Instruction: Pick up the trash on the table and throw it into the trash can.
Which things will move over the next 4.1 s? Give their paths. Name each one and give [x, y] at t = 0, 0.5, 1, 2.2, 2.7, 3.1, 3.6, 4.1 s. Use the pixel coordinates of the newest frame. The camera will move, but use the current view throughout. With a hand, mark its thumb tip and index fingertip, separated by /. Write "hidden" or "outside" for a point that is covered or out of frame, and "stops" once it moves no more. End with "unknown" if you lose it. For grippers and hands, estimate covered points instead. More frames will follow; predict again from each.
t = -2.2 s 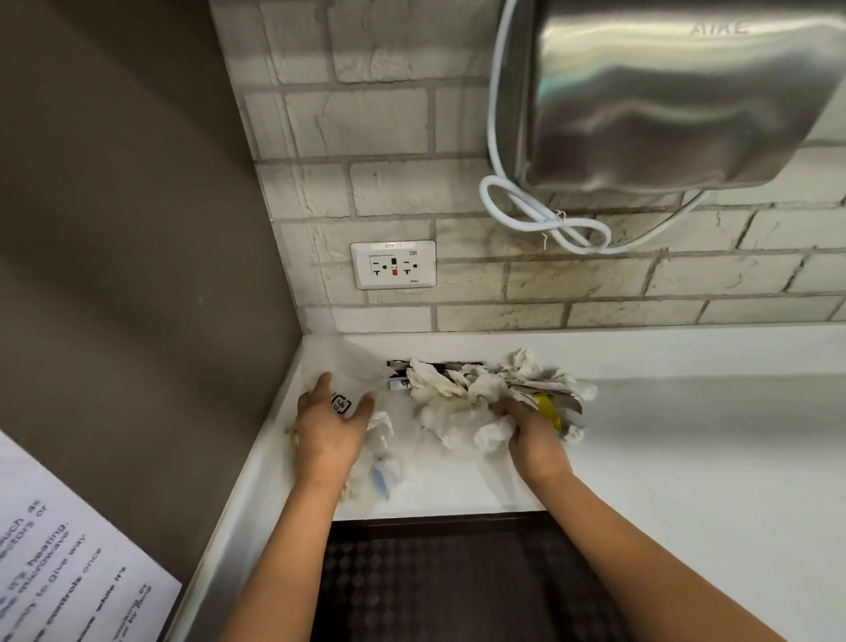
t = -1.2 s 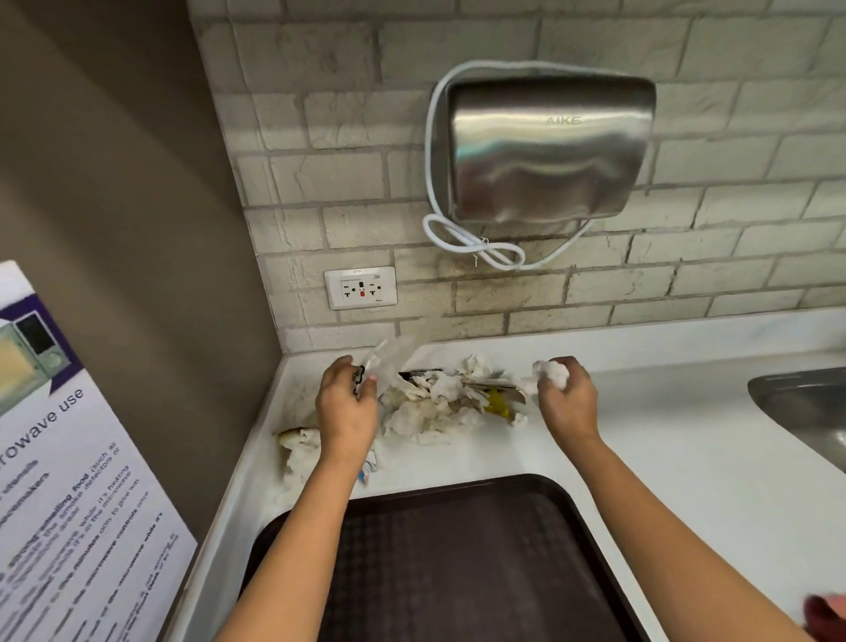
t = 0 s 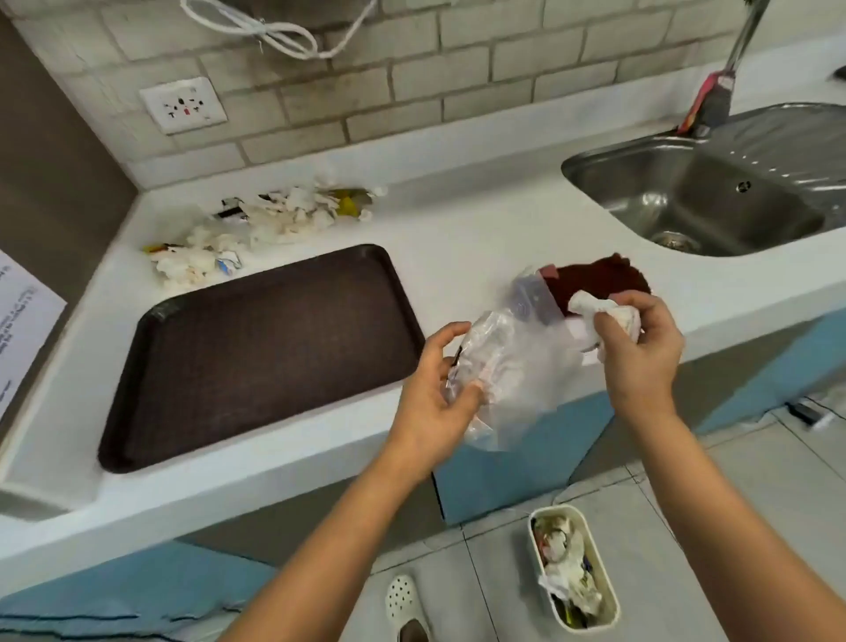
clear plastic bag: [518, 364] [560, 570] [556, 578] [556, 553] [574, 584] [572, 589] hidden hidden
crumpled white tissue: [605, 315] [668, 548] [610, 600] hidden hidden hidden hidden hidden
left hand: [480, 385]/[475, 326] [551, 592]/[539, 541] [541, 583]/[542, 554] [571, 582]/[575, 566] [574, 579]/[578, 558] [581, 584]/[579, 558] [590, 546]/[589, 534] [630, 493]/[624, 471]
right hand: [597, 315]/[613, 300] [668, 562]/[668, 546] [608, 606]/[617, 590] [561, 597]/[584, 575] [567, 622]/[589, 605] [575, 616]/[592, 607] [607, 596]/[598, 580] [645, 525]/[631, 508]

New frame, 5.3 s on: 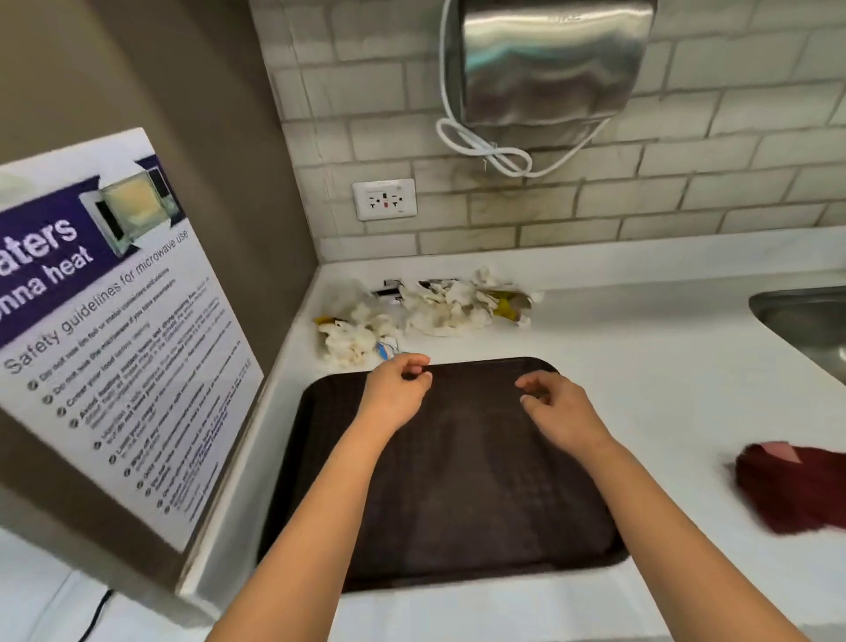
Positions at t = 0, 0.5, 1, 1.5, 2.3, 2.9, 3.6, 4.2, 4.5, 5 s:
yellow wrapper with red print: outside outside [500, 520] [349, 292] [434, 305] [532, 387] outside outside outside outside
flat yellow wrapper: [505, 300] [505, 300] [508, 303] [503, 294] [583, 292] [658, 388] outside outside outside hidden
left hand: [424, 369]/[425, 356] [360, 347]/[361, 338] [331, 315]/[336, 306] [337, 283]/[339, 276] [412, 306]/[415, 301] [504, 401]/[501, 384] outside outside outside outside
right hand: [523, 395]/[513, 384] [527, 352]/[516, 346] [514, 297]/[511, 282] [518, 285]/[512, 283] [611, 307]/[608, 295] [703, 410]/[703, 392] outside outside outside outside

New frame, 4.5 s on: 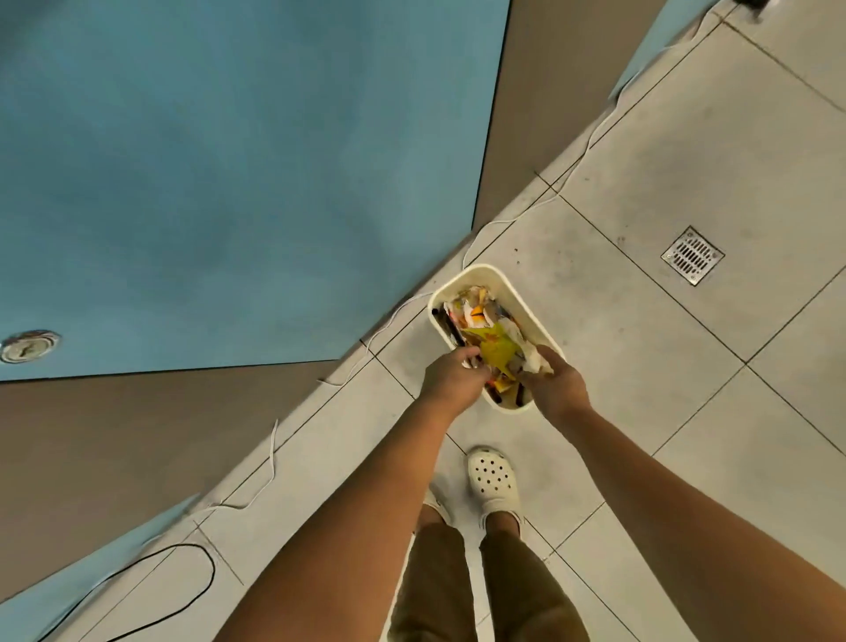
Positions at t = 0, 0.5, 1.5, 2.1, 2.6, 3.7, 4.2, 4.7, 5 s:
left hand: [490, 365]/[483, 349] [427, 371]/[436, 345] unknown
right hand: [526, 369]/[535, 347] [533, 401]/[518, 383] unknown

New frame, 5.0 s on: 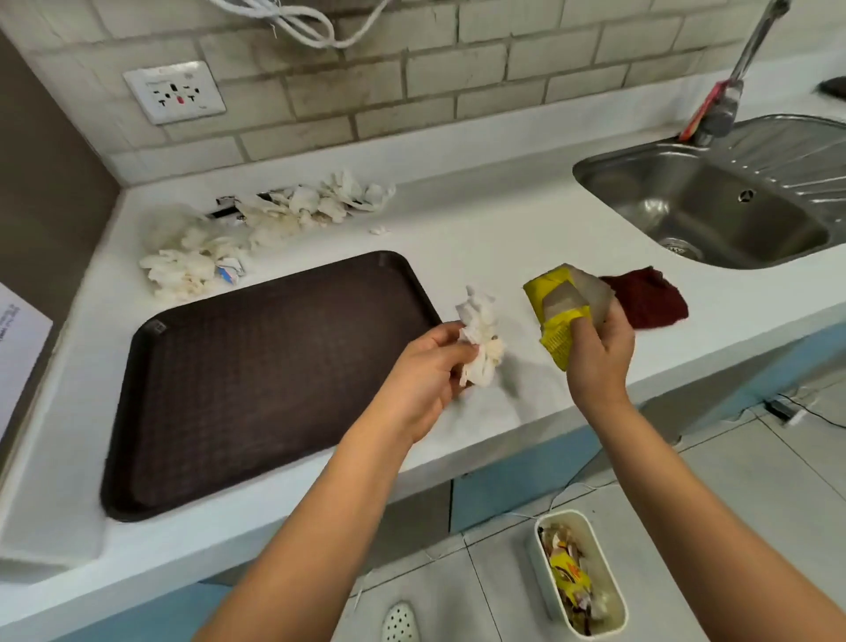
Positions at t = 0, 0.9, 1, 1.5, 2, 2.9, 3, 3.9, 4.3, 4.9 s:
torn yellow and gray wrapper: [566, 311] [641, 592] [633, 601] [575, 590] stops
crumpled white tissue: [478, 338] [575, 558] [576, 563] [577, 554] stops
printed paper wrapper with tissue: [230, 269] [230, 269] [230, 269] [230, 269] [230, 269] [230, 269] [230, 269] [238, 268] [251, 278] [268, 263]
small white tissue scrap: [378, 196] [378, 196] [378, 196] [378, 196] [378, 196] [378, 196] [378, 196] [378, 196] [382, 194] [387, 214]
left hand: [475, 354]/[487, 336] [593, 565]/[594, 553] [592, 567]/[596, 555] [584, 564]/[581, 561] [614, 517]/[624, 511] [431, 313]/[439, 298] [389, 299]/[395, 285] [230, 269]/[240, 249] [240, 279]/[247, 246] [271, 261]/[266, 248]
right hand: [576, 324]/[565, 289] [654, 594]/[651, 590] [646, 599]/[644, 595] [624, 599]/[621, 590] [636, 555]/[632, 538] [498, 319]/[488, 310] [469, 306]/[459, 297] [382, 239]/[372, 238] [380, 206]/[374, 210] [389, 214]/[393, 214]

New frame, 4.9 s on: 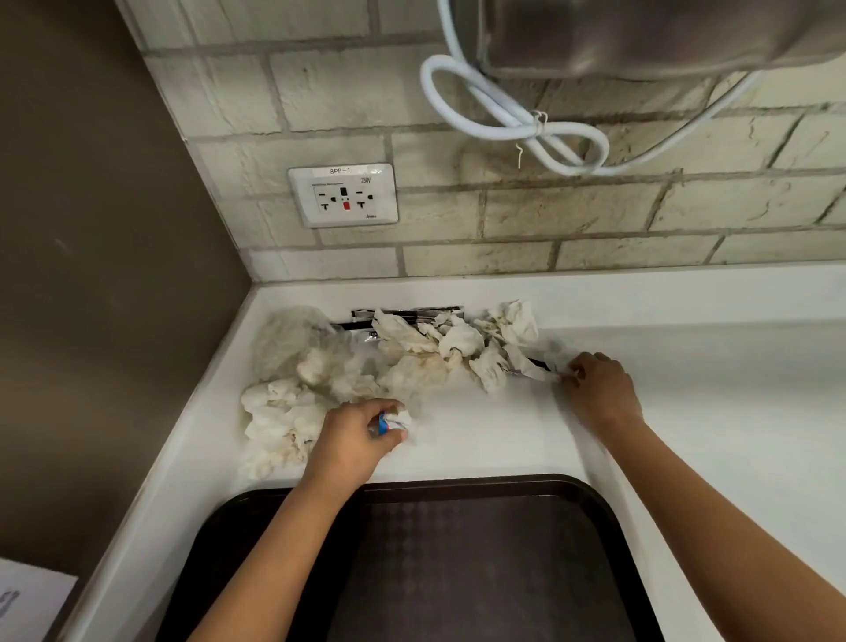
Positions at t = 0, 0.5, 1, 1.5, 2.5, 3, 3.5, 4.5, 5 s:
printed paper wrapper with tissue: [393, 422] [397, 430] [410, 412] [407, 445] [519, 544] outside outside outside outside
small white tissue scrap: [560, 361] [580, 374] [582, 389] [584, 386] [709, 583] outside outside outside outside
left hand: [398, 429]/[395, 403] [402, 430]/[404, 402] [413, 405]/[403, 385] [400, 445]/[411, 417] [460, 532]/[452, 467] outside outside outside outside
right hand: [572, 378]/[574, 374] [582, 398]/[551, 378] [604, 416]/[581, 399] [598, 419]/[571, 389] [731, 636]/[743, 619] outside outside outside outside

